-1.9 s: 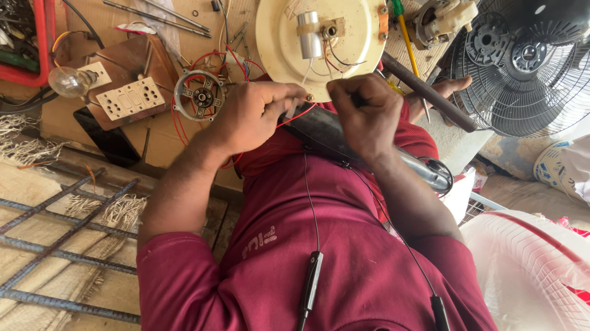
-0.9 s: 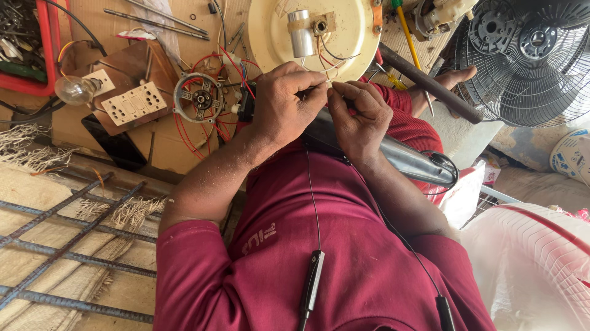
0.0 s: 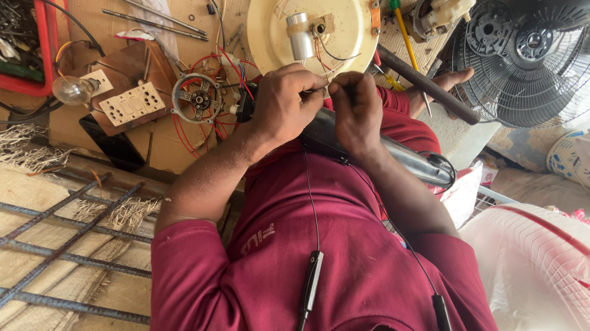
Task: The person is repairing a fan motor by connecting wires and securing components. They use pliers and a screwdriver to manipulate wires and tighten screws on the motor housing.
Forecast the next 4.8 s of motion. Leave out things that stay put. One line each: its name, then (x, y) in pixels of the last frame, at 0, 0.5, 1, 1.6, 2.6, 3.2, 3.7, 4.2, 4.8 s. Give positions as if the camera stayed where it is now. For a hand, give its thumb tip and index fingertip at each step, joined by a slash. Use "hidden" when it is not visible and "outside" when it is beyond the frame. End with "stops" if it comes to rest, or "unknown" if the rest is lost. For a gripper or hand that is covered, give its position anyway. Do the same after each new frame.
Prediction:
cream round fan motor with capacitor and wires: (313, 27) (304, 27) (298, 27) (300, 31) (296, 27) (300, 26) (305, 17) (329, 34) (325, 38)
left hand: (322, 87)/(323, 84) (321, 79)/(309, 71) (317, 74)/(299, 69) (317, 80)/(300, 72) (313, 72)/(293, 67) (314, 74)/(294, 68) (327, 69)/(313, 65) (345, 79)/(329, 77) (349, 86)/(336, 82)
right hand: (334, 86)/(341, 81) (332, 84)/(348, 77) (333, 89)/(338, 75) (332, 83)/(327, 86) (334, 80)/(329, 81) (324, 82)/(324, 83) (347, 77)/(341, 78) (373, 72)/(365, 81) (380, 69)/(375, 83)

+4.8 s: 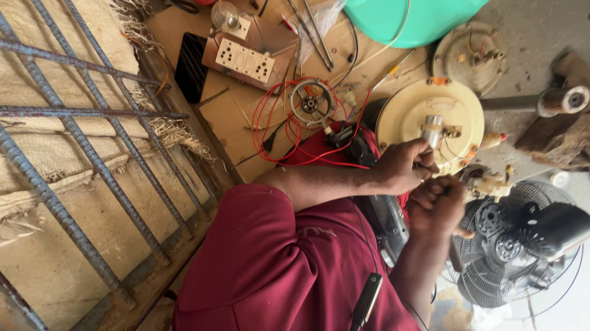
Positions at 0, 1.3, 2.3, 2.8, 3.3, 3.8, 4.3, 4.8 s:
cream round fan motor with capacitor and wires: (431, 130) (415, 116) (425, 123) (450, 141) (456, 137) (441, 136) (436, 137) (430, 138)
red-handled pliers: (431, 155) (431, 155) (431, 155) (431, 155) (431, 155) (430, 155) (430, 156) (535, 202)
left hand: (430, 173)/(425, 164) (407, 164)/(412, 151) (439, 139)/(463, 123) (456, 162)/(478, 149) (453, 156)/(467, 156) (440, 160)/(446, 161) (431, 159)/(430, 162) (438, 159)/(439, 161)
right hand: (452, 176)/(445, 183) (434, 150)/(431, 145) (479, 153)/(458, 151) (459, 155)/(445, 160) (481, 178)/(478, 177) (401, 155)/(423, 153) (413, 160)/(419, 154) (501, 240)/(514, 215)

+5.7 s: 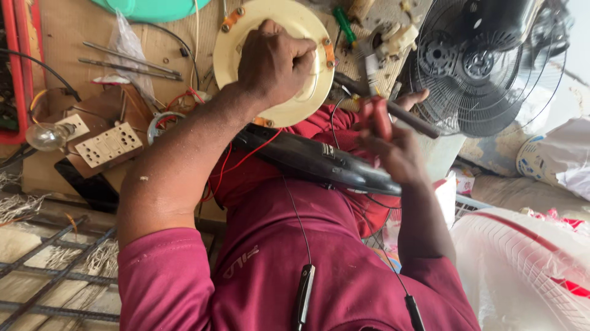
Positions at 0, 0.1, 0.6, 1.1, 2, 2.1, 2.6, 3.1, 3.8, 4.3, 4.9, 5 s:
red-handled pliers: (373, 99) (360, 97) (332, 86) (330, 88) (367, 93) (387, 78) (342, 90) (325, 90) (324, 91) (334, 91) (356, 84) (346, 87)
left hand: (312, 56)/(314, 54) (312, 57)/(314, 57) (311, 56)/(311, 59) (310, 56)/(311, 58) (308, 69)/(312, 47) (308, 68)/(311, 44) (311, 55)/(310, 56) (310, 55)/(308, 50) (309, 53)/(308, 51) (306, 48)/(305, 56) (309, 59)/(307, 58) (311, 63)/(310, 59)
right hand: (364, 135)/(361, 124) (353, 129)/(350, 121) (330, 125)/(335, 91) (330, 123)/(328, 114) (368, 119)/(366, 109) (383, 120)/(375, 112) (335, 135)/(333, 128) (321, 136)/(320, 125) (333, 151)/(320, 136) (339, 154)/(334, 137) (353, 126)/(353, 119) (340, 120)/(346, 116)

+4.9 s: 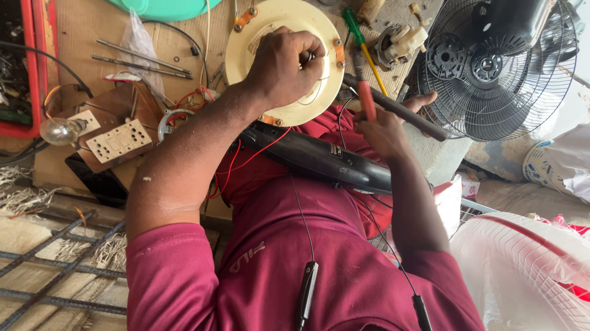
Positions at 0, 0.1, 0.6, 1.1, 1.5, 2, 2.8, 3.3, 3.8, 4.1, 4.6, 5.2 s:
cream round fan motor with capacitor and wires: (285, 63) (288, 66) (303, 68) (277, 62) stops
red-handled pliers: (363, 86) (353, 90) (320, 115) stops
left hand: (315, 62)/(314, 61) (317, 65)/(317, 62) (332, 81)/(338, 73) (312, 84)/(320, 15) (312, 84)/(318, 19) (311, 81)/(317, 10) (309, 69)/(308, 66) (311, 69)/(309, 67) (309, 70)/(307, 68) (311, 76)/(310, 70) (312, 78)/(309, 70) (313, 77)/(312, 66)
right hand: (358, 129)/(358, 122) (345, 123)/(351, 119) (374, 97)/(378, 69) (320, 78)/(318, 64) (338, 52)/(335, 76) (321, 72)/(319, 65) (339, 60)/(337, 63) (325, 69)/(328, 64) (340, 70)/(331, 64) (337, 73)/(324, 67) (331, 72)/(321, 67) (322, 93)/(322, 83)

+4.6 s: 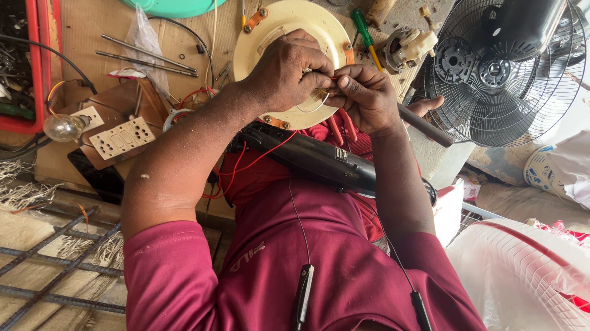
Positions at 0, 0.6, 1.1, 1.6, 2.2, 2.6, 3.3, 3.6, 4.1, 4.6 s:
left hand: (328, 83)/(326, 76) (329, 82)/(329, 71) (321, 96)/(324, 95) (322, 91)/(325, 86) (320, 89)/(318, 91) (318, 89)/(321, 89) (323, 92)/(318, 95) (322, 93)/(316, 96) (322, 97)/(319, 91) (318, 88)/(326, 62)
right hand: (347, 78)/(337, 72) (337, 99)/(337, 88) (340, 96)/(336, 100) (355, 87)/(343, 92) (335, 93)/(336, 89) (336, 90)/(336, 88) (340, 90)/(330, 85) (334, 92)/(326, 87) (334, 94)/(330, 94) (334, 85)/(335, 75)

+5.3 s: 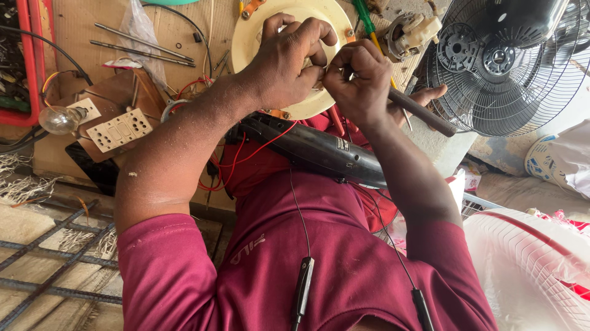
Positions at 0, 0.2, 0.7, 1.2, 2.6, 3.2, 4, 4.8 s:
cream round fan motor with capacitor and wires: (293, 55) (293, 54) (291, 55) (285, 56) (293, 50) (291, 47) (282, 47) (476, 187)
small yellow-handled screwdriver: hidden hidden hidden hidden (367, 88) (378, 57) (343, 94) hidden
left hand: (316, 70)/(331, 42) (318, 70)/(331, 37) (315, 81)/(331, 13) (309, 79)/(320, 41) (302, 75)/(292, 55) (292, 71)/(286, 56) (231, 41)/(241, 37) (291, 135)/(311, 110)
right hand: (334, 64)/(339, 64) (334, 63)/(339, 62) (343, 68)/(330, 66) (330, 73)/(321, 73) (353, 95)/(361, 93) (375, 67)/(379, 51) (339, 34)/(327, 50) (443, 106)/(413, 93)

